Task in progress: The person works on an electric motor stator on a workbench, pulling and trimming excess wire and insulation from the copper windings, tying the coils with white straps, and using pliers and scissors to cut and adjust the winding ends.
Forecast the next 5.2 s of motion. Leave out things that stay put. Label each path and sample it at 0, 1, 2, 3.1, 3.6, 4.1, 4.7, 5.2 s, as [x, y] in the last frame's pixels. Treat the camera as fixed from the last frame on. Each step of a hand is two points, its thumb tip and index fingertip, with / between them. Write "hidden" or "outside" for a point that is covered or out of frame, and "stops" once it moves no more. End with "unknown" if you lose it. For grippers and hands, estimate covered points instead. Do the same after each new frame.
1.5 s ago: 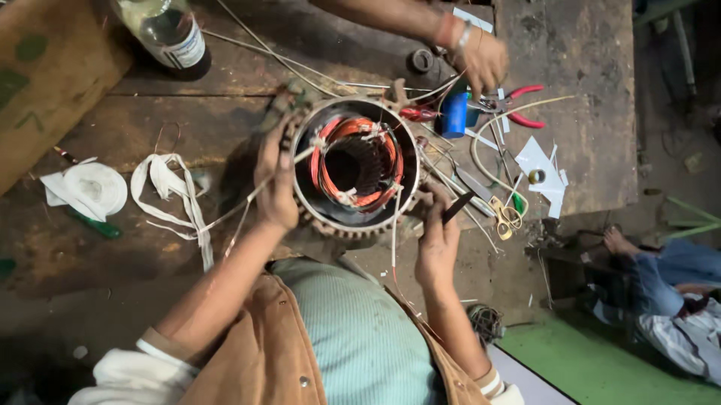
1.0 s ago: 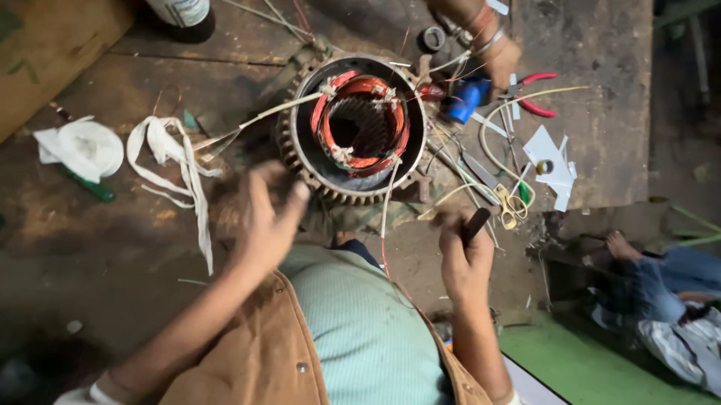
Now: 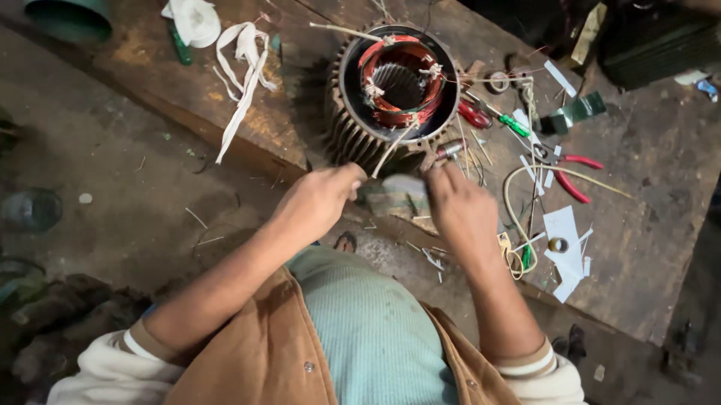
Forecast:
dark flat scraping blade: [433, 155] [346, 213] [373, 169] [387, 179] [350, 205] [346, 213] [346, 204] [344, 214]
white-sleeved lead wire: [390, 152] [371, 167] [380, 151] [378, 153] [370, 162] [371, 167] [375, 158] [371, 163]
left hand: [352, 183]/[360, 178] [328, 223]/[325, 215] [308, 225]/[325, 198] [340, 225]/[347, 221] [310, 230]/[324, 201] [313, 231]/[321, 209] [312, 226]/[331, 200] [313, 231]/[325, 203]
right hand: [432, 188]/[433, 178] [356, 222]/[359, 210] [367, 197]/[377, 196] [386, 200]/[388, 193] [362, 218]/[361, 205] [360, 226]/[363, 212] [366, 220]/[369, 200] [357, 225]/[358, 207]

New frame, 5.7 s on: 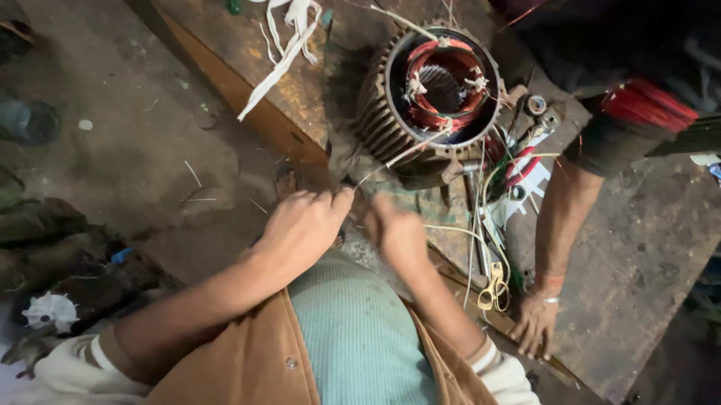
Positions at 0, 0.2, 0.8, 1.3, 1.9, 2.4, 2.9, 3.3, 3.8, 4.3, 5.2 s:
dark flat scraping blade: [362, 197] [391, 187] [395, 169] [367, 207] [365, 197] [356, 209] [395, 173] [360, 194] [435, 164] [371, 199] [394, 182]
white-sleeved lead wire: [401, 156] [398, 159] [400, 155] [410, 154] [401, 156] [401, 159] [408, 152] [398, 159] [388, 149] [400, 157] [401, 157]
left hand: [329, 213]/[335, 193] [351, 215]/[357, 207] [326, 212]/[346, 193] [345, 205]/[342, 203] [326, 217]/[346, 188] [340, 212]/[342, 202] [327, 211]/[348, 191] [325, 212]/[344, 190] [352, 197]/[355, 194] [331, 210]/[343, 199] [354, 199]/[357, 196]
right hand: [373, 214]/[376, 206] [387, 206]/[395, 202] [387, 200]/[397, 197] [374, 221]/[377, 208] [371, 212]/[375, 200] [363, 226]/[367, 213] [387, 196]/[397, 190] [368, 208]/[374, 196] [426, 190]/[430, 181] [375, 213]/[379, 201] [392, 208]/[397, 199]

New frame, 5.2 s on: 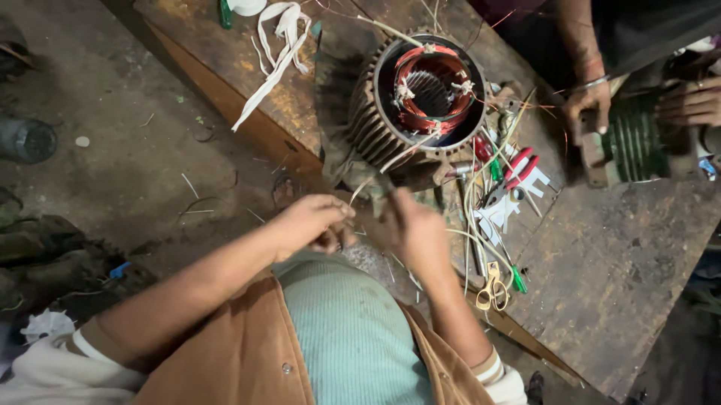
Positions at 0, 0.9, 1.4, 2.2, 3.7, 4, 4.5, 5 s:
dark flat scraping blade: [386, 187] [376, 187] [347, 214] [387, 177] [370, 238] [356, 225] [381, 172] [331, 174]
white-sleeved lead wire: [392, 162] [389, 159] [381, 161] [393, 156] [414, 164] [408, 148] [386, 142] [375, 147]
left hand: [348, 204]/[350, 202] [321, 215]/[336, 195] [323, 214]/[329, 196] [321, 218]/[341, 202] [442, 132]/[425, 125] [400, 163]/[406, 181] [305, 180]/[313, 179] [302, 179]/[309, 176]
right hand: [385, 212]/[391, 203] [366, 211]/[375, 207] [357, 240]/[360, 224] [379, 202]/[386, 190] [373, 248]/[371, 236] [359, 241]/[364, 230] [366, 205]/[368, 198] [347, 190]/[353, 181]

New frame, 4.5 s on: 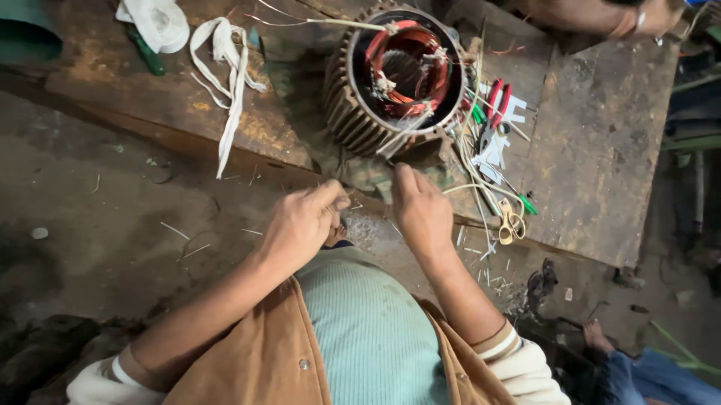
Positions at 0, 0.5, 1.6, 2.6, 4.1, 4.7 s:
dark flat scraping blade: [391, 165] [352, 189] [351, 192] [373, 172] [365, 198] [372, 193]
left hand: [332, 206]/[340, 203] [328, 206]/[335, 202] [341, 197]/[334, 197] [325, 210]/[335, 186] [341, 215]/[350, 196] [357, 203]/[352, 201]
right hand: [389, 202]/[389, 194] [373, 198]/[377, 189] [368, 205]/[375, 194] [374, 187]/[378, 173] [376, 201]/[378, 185] [387, 212]/[384, 186]

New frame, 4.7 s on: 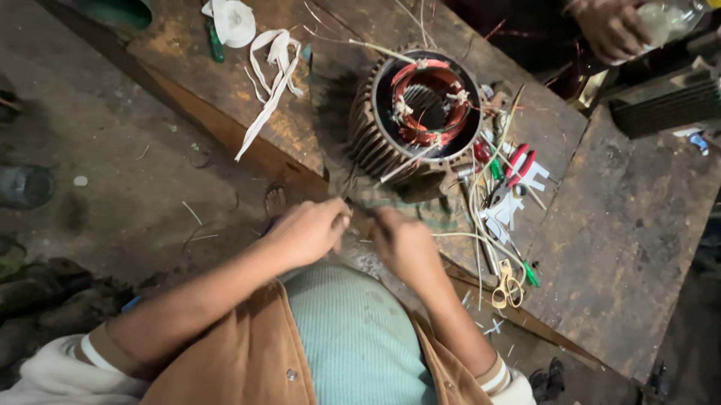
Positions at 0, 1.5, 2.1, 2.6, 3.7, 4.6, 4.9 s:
dark flat scraping blade: [363, 209] [385, 197] [379, 197] [363, 209] [402, 198] [357, 209] [373, 206]
left hand: [344, 213]/[341, 210] [343, 224]/[349, 217] [330, 220]/[334, 214] [332, 227]/[339, 218] [330, 219]/[348, 213] [333, 227]/[339, 218] [335, 232]/[341, 222]
right hand: [372, 232]/[376, 206] [385, 216]/[388, 200] [371, 217]/[375, 202] [368, 222]/[372, 203] [395, 214]/[405, 205] [363, 222]/[364, 201] [375, 222]/[383, 208]

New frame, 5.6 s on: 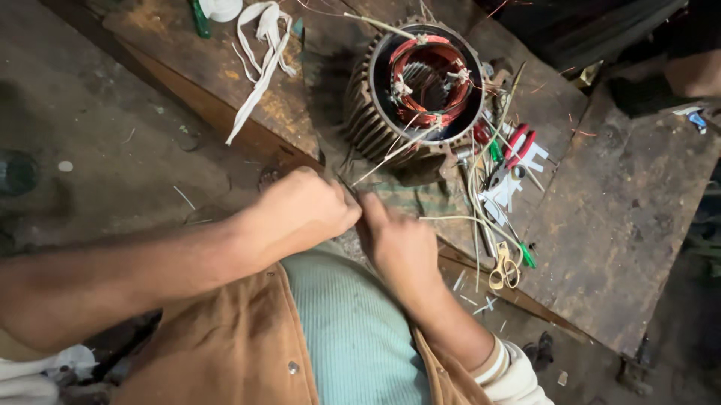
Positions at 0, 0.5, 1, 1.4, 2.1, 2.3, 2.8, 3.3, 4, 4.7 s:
dark flat scraping blade: [350, 191] [351, 195] [429, 191] [424, 206] [333, 180] [352, 185] [366, 185] [380, 182] [351, 204] [367, 191]
white-sleeved lead wire: [394, 154] [390, 158] [433, 134] [416, 141] [383, 157] [389, 153] [390, 153] [392, 156] [389, 164] [393, 156]
left hand: [331, 210]/[331, 204] [332, 222]/[332, 211] [380, 200]/[405, 158] [372, 171]/[385, 137] [328, 184]/[327, 204] [331, 184]/[329, 203] [330, 189]/[326, 204] [326, 207]/[332, 195] [333, 218]/[331, 210] [334, 217]/[331, 207]
right hand: [365, 218]/[373, 199] [354, 211]/[366, 200] [419, 201]/[419, 210] [414, 222]/[413, 229] [349, 207]/[354, 185] [359, 197]/[363, 182] [365, 199]/[372, 192] [374, 198]/[381, 194] [359, 229]/[361, 210] [370, 207]/[379, 202]

